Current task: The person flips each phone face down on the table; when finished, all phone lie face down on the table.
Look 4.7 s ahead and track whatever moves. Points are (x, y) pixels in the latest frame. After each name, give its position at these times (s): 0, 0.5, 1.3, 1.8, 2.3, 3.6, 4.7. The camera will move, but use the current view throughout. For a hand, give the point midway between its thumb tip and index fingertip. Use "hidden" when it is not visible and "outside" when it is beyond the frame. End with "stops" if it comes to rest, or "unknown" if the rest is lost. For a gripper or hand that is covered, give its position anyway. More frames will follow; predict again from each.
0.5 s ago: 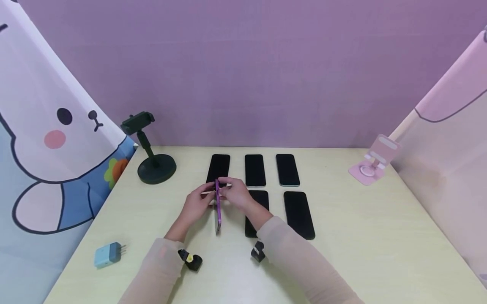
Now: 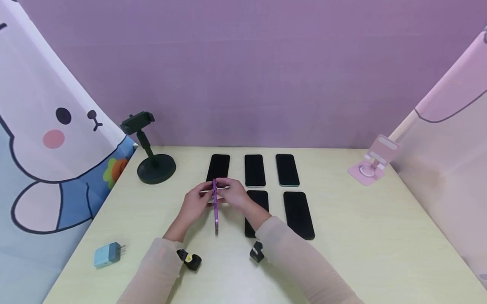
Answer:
pink-purple phone: (215, 207) (212, 208) (208, 211) (208, 214) (207, 215) (206, 211) (206, 211)
left hand: (211, 187) (208, 185) (201, 192) (199, 197) (200, 197) (246, 196) (247, 196)
right hand: (213, 186) (210, 192) (215, 198) (216, 198) (217, 199) (264, 198) (263, 194)

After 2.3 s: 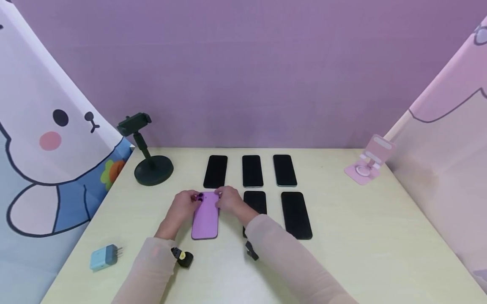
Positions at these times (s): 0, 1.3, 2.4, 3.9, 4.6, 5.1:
left hand: (198, 197) (244, 197) (245, 196) (254, 186) (252, 184) (248, 187)
right hand: (214, 199) (261, 198) (261, 194) (258, 187) (256, 189) (254, 194)

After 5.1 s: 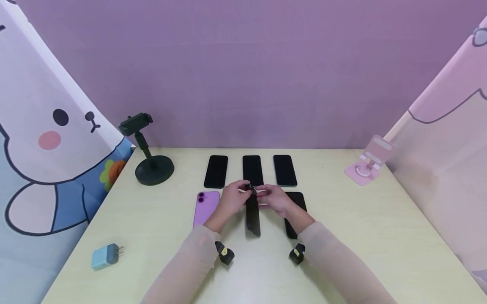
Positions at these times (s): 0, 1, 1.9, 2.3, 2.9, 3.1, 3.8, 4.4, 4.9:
left hand: (249, 187) (242, 196) (245, 196) (265, 195) (283, 198) (284, 201) (284, 202) (287, 200) (293, 195)
right hand: (255, 195) (256, 199) (264, 199) (286, 194) (300, 200) (300, 202) (299, 203) (300, 193) (299, 191)

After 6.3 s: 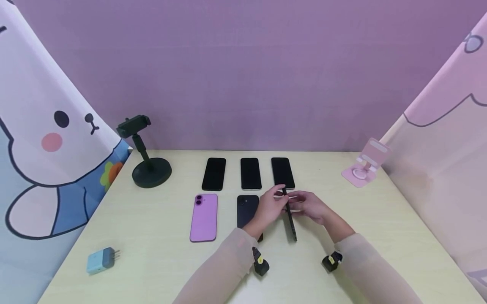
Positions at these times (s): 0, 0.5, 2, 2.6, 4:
left hand: (286, 191) (281, 197) (279, 188) (277, 182) (284, 177)
right hand: (287, 202) (291, 203) (294, 189) (290, 181) (290, 171)

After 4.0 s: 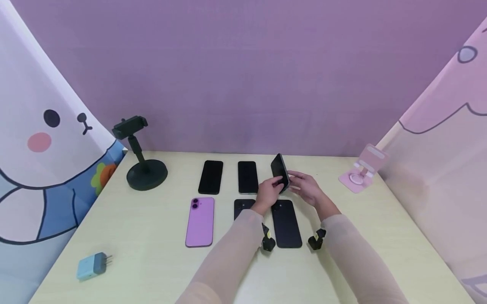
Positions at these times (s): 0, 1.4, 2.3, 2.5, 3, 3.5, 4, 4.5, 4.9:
left hand: (282, 180) (274, 179) (272, 185) (272, 185) (271, 186) (259, 178) (239, 184) stops
right hand: (288, 175) (282, 183) (283, 187) (284, 187) (283, 187) (268, 179) (254, 185) stops

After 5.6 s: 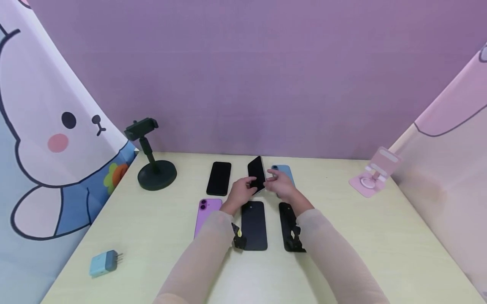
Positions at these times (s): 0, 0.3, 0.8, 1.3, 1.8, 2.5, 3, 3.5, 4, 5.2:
left hand: (255, 183) (258, 178) (260, 176) (257, 173) (253, 176) (245, 181) (243, 184) (242, 187) (233, 184) (206, 185)
right hand: (264, 178) (265, 175) (263, 176) (259, 177) (257, 184) (256, 186) (256, 187) (255, 187) (253, 185) (224, 187)

